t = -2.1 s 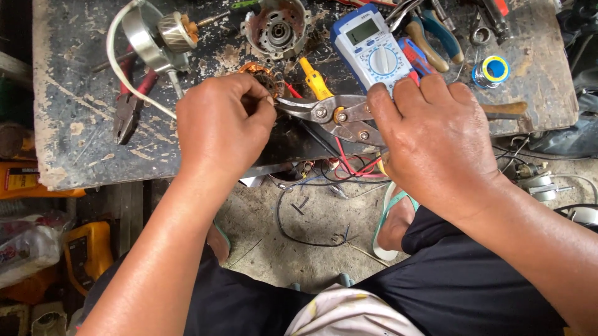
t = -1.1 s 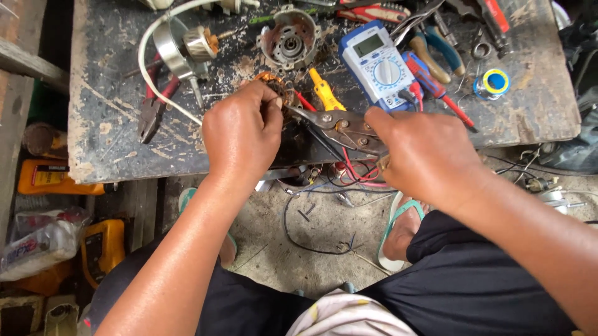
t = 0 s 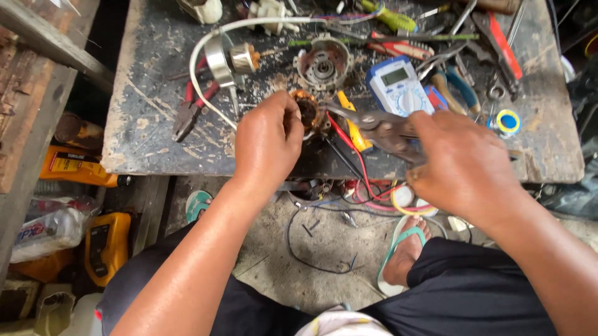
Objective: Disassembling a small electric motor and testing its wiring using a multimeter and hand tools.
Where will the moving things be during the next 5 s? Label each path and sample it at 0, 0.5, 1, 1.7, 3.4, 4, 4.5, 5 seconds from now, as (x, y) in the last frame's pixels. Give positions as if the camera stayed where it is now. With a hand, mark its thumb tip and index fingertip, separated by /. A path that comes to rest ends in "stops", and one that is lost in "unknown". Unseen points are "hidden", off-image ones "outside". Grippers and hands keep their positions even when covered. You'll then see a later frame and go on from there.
metal tin snips with brown handles: (402, 135) (492, 86) (380, 134) (377, 130) hidden (458, 73) stops
copper-wound stator with white cable: (304, 112) (304, 114) (302, 110) (302, 110) hidden (305, 111) (299, 117) (303, 130)
left hand: (291, 120)/(294, 123) (285, 119)/(285, 129) (285, 115)/(287, 119) (286, 111)/(286, 114) (320, 122)/(313, 116) (314, 125)/(306, 133) (306, 136)/(302, 123) (236, 139)/(227, 100)
right hand: (429, 174)/(423, 140) (451, 113)/(485, 69) (425, 153)/(382, 112) (426, 142)/(390, 118) (437, 75)/(435, 86) (420, 86)/(465, 11) (369, 86)/(367, 59) unknown

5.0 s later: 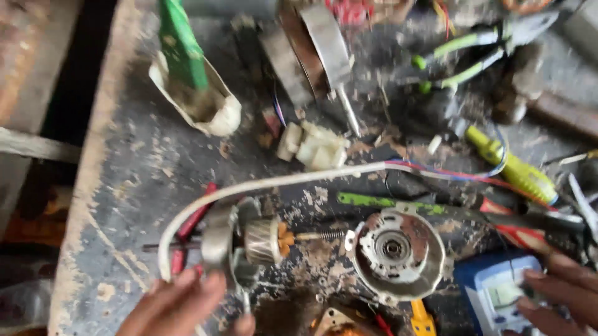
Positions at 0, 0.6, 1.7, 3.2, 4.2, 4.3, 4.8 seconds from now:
silver motor housing with rotor and shaft: (248, 241) (248, 243) (246, 241) (252, 245) (249, 249) (249, 250) (246, 256)
left hand: outside/(239, 296) (255, 311)/(217, 232) (241, 324)/(219, 256) (240, 330)/(220, 262) (243, 323)/(224, 258) (244, 324)/(224, 257) outside/(220, 273)

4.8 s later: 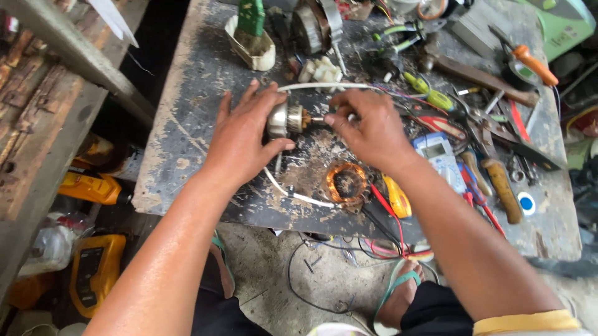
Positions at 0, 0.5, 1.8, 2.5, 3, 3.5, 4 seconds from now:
copper-wound stator with white cable: (347, 183) (347, 183) (323, 135) stops
silver motor housing with rotor and shaft: (288, 119) (290, 118) (280, 98) (276, 95) (280, 95) (290, 97) (301, 84)
assembled small electric motor: (318, 24) (318, 24) (318, 24) (310, 17) outside (380, 20) (340, 33)
left hand: (293, 149)/(286, 100) (293, 148)/(286, 94) (282, 128)/(269, 80) (283, 127)/(272, 80) (288, 124)/(277, 76) (303, 123)/(297, 82) (313, 126)/(311, 86)
right hand: (329, 115)/(332, 108) (409, 187)/(420, 165) (342, 169)/(352, 121) (301, 41)/(329, 3) outside (375, 36)/outside (330, 55)/(357, 15)

